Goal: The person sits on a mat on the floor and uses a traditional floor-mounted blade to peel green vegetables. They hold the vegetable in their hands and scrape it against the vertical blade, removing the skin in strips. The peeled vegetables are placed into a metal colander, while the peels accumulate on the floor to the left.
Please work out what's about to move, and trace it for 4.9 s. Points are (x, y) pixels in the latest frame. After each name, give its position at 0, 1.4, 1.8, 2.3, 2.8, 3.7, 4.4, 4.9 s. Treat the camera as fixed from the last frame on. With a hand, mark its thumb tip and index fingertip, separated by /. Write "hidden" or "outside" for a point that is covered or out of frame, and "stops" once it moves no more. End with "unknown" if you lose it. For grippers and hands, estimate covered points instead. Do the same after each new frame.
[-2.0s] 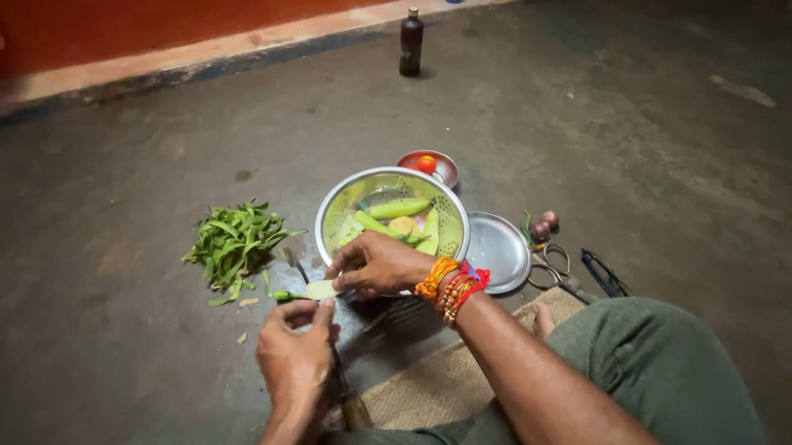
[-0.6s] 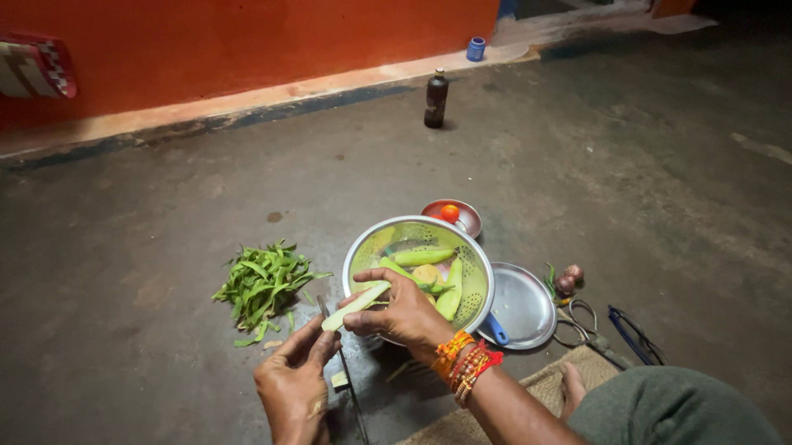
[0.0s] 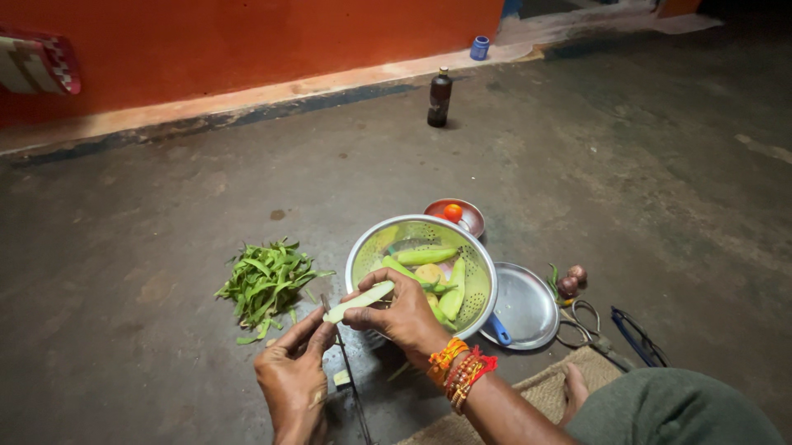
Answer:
peeled pale green gourd half: (359, 302) (354, 308) (353, 303) (354, 310) (349, 309) stops
right hand: (349, 313)/(360, 289) (345, 321)/(356, 299) (345, 317)/(356, 294) (348, 323)/(354, 304) stops

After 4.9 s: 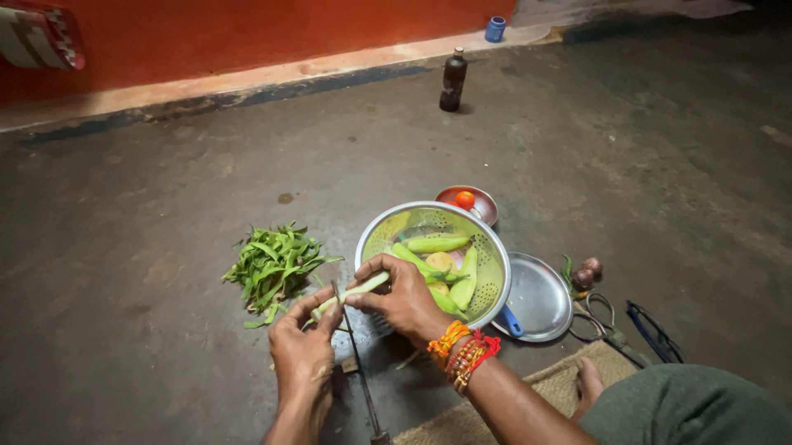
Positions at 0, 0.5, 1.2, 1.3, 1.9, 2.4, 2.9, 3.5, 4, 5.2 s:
peeled pale green gourd half: (351, 292) (346, 297) (342, 297) (342, 297) (340, 295) (340, 294) (341, 296) (337, 295) (339, 296) (330, 303)
right hand: (350, 300)/(358, 281) (346, 307)/(350, 289) stops

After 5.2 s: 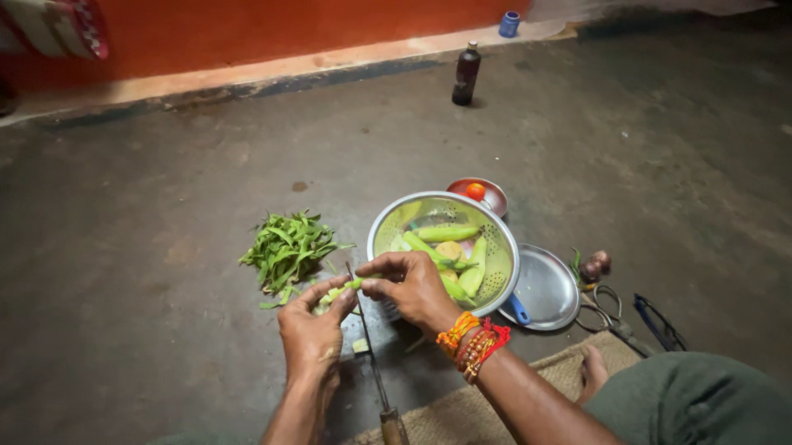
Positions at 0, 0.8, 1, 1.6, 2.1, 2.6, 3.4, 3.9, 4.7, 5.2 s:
peeled pale green gourd half: (345, 288) (347, 284) (348, 287) (335, 291) (332, 287) (333, 292) (330, 294) (332, 291) (376, 303) (441, 256)
left hand: (352, 292)/(346, 280) (351, 287)/(345, 274) (352, 291)/(350, 279) (352, 289)/(347, 278) (346, 282)/(343, 271) (353, 287)/(347, 275) (354, 288)/(346, 274) (350, 285)/(344, 274) (368, 292)/(371, 285) (409, 210)/(430, 221)
right hand: (366, 284)/(360, 274) (365, 283)/(365, 271) (366, 284)/(369, 275) (363, 283)/(363, 275) (362, 280)/(359, 274) (365, 282)/(367, 278) (364, 280)/(359, 276) (363, 273)/(360, 272) (379, 287)/(379, 282) (440, 234)/(440, 227)

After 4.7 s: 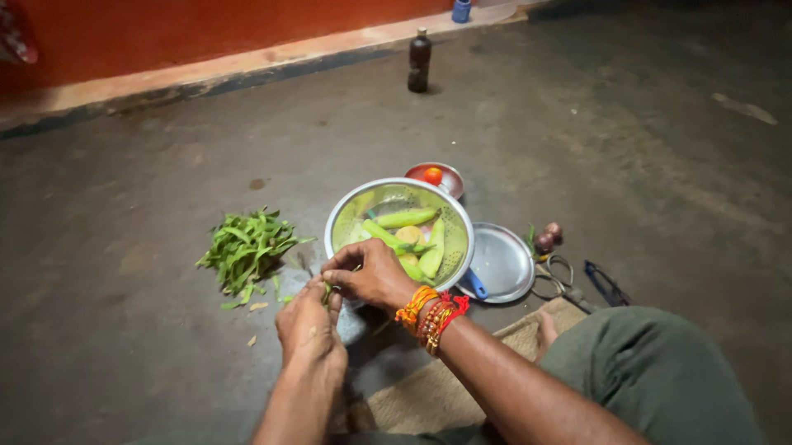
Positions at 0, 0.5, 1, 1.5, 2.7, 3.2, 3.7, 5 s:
peeled pale green gourd half: (327, 292) (390, 241) (403, 218) hidden hidden hidden hidden hidden
peeled tapered green gourd half: hidden hidden (403, 261) (403, 261) (403, 261) (373, 253) (364, 256) (364, 235)
left hand: (318, 282)/(322, 275) (355, 200)/(378, 208) (376, 171)/(395, 190) (354, 189)/(372, 199) (322, 218)/(352, 223) (299, 224)/(332, 220) (302, 226)/(329, 217) (342, 276)/(329, 273)
right hand: (328, 275)/(328, 271) (385, 220)/(386, 213) (411, 213)/(404, 201) (415, 215)/(417, 205) (402, 245)/(400, 233) (383, 267)/(380, 252) (368, 269)/(374, 253) (352, 247)/(356, 238)

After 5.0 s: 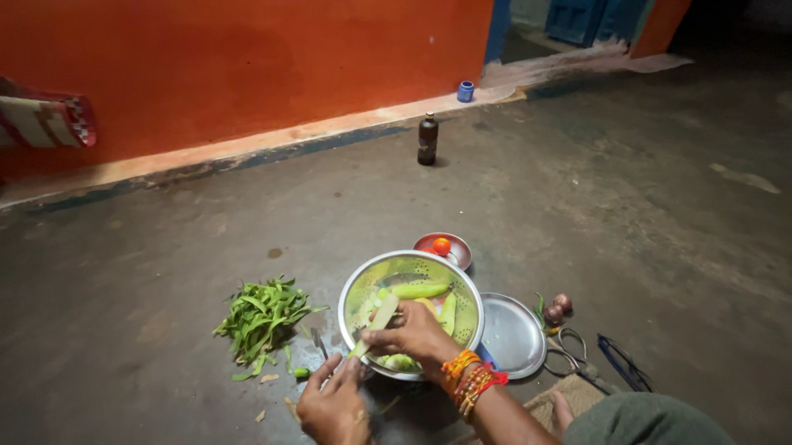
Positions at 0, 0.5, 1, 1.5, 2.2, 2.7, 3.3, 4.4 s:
peeled tapered green gourd half: (377, 321) (352, 336) (353, 338) (352, 334) (356, 329) (357, 331) (350, 337) (349, 337)
left hand: (355, 362)/(342, 358) (320, 371)/(312, 359) (320, 369)/(313, 354) (317, 363)/(313, 350) (318, 354)/(311, 342) (321, 356)/(317, 344) (319, 363)/(316, 350) (319, 356)/(314, 348)
right hand: (366, 335)/(370, 325) (335, 356)/(341, 336) (338, 357)/(343, 339) (337, 355)/(342, 335) (335, 350)/(344, 334) stops

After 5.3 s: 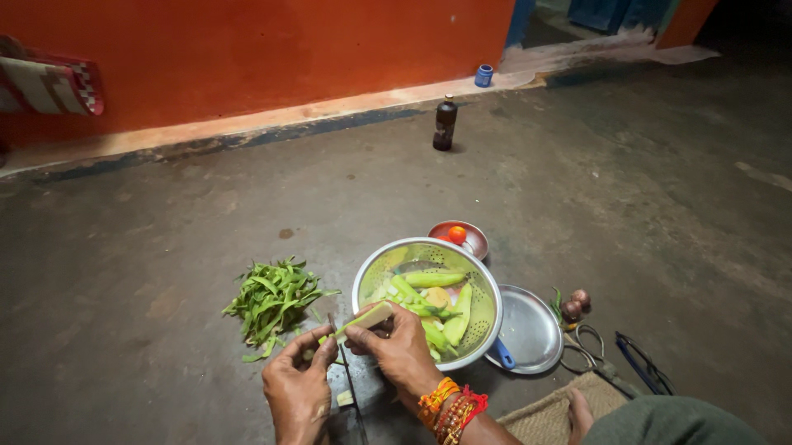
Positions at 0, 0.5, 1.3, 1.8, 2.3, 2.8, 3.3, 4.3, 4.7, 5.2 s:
peeled tapered green gourd half: (361, 321) (359, 323) (351, 328) (354, 327) (354, 329) (347, 330) stops

